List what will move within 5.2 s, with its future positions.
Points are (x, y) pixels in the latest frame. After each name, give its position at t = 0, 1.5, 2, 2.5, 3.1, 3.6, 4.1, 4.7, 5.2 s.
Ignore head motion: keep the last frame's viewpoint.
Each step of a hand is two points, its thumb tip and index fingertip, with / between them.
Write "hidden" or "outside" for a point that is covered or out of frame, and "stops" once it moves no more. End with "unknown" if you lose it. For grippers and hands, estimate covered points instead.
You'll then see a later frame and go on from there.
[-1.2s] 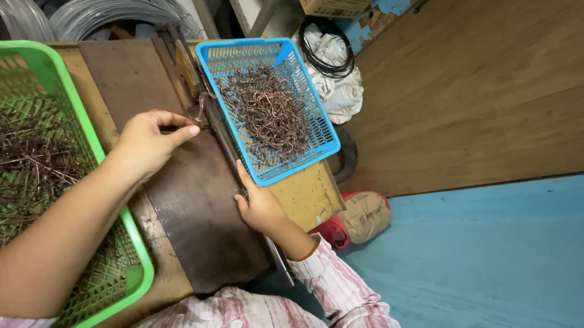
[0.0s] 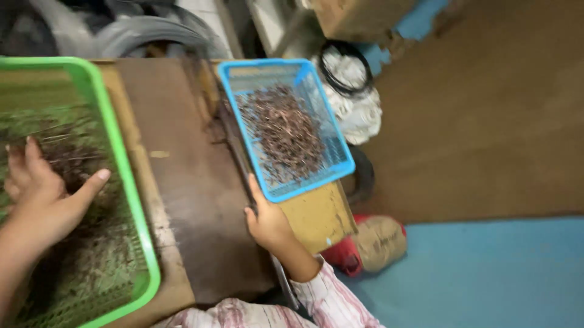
metal lever handle of bending tool: (249, 185) (255, 170) (255, 166) (255, 166) (253, 166) (257, 164) (253, 167) (252, 174) (264, 183)
thin copper wire pieces: hidden hidden hidden hidden hidden hidden hidden (83, 152) (191, 103)
left hand: (106, 175)/(26, 142) (124, 210)/(108, 191) (109, 204)/(101, 193) (69, 185)/(87, 163) (96, 160)/(97, 161) (110, 149)/(117, 155) (95, 164)/(78, 174) (86, 158)/(75, 151) (179, 111)/(181, 104)
right hand: (247, 210)/(252, 174) (258, 196)/(261, 160) (259, 196)/(261, 159) (260, 195)/(263, 159) (260, 195)/(263, 159) (260, 196)/(264, 159) (255, 198)/(259, 162) (253, 201)/(259, 164) (257, 200)/(258, 157)

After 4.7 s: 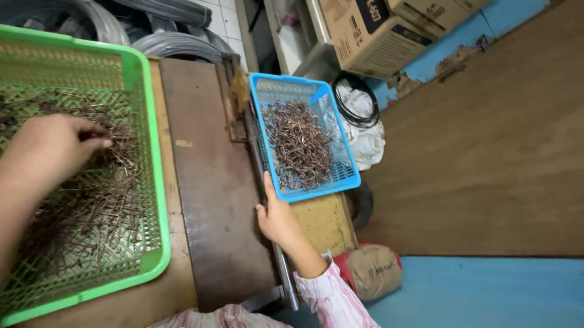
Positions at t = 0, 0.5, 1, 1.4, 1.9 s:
metal lever handle of bending tool: (261, 180) (275, 186) stops
thin copper wire pieces: (109, 137) (212, 110) (221, 112) (224, 107) (226, 110)
left hand: (111, 143)/(102, 135) (200, 116)/(203, 110) (211, 115)/(212, 117) (222, 111)/(222, 105) (222, 112)/(226, 107)
right hand: (258, 207)/(269, 172) (266, 200)/(272, 161) stops

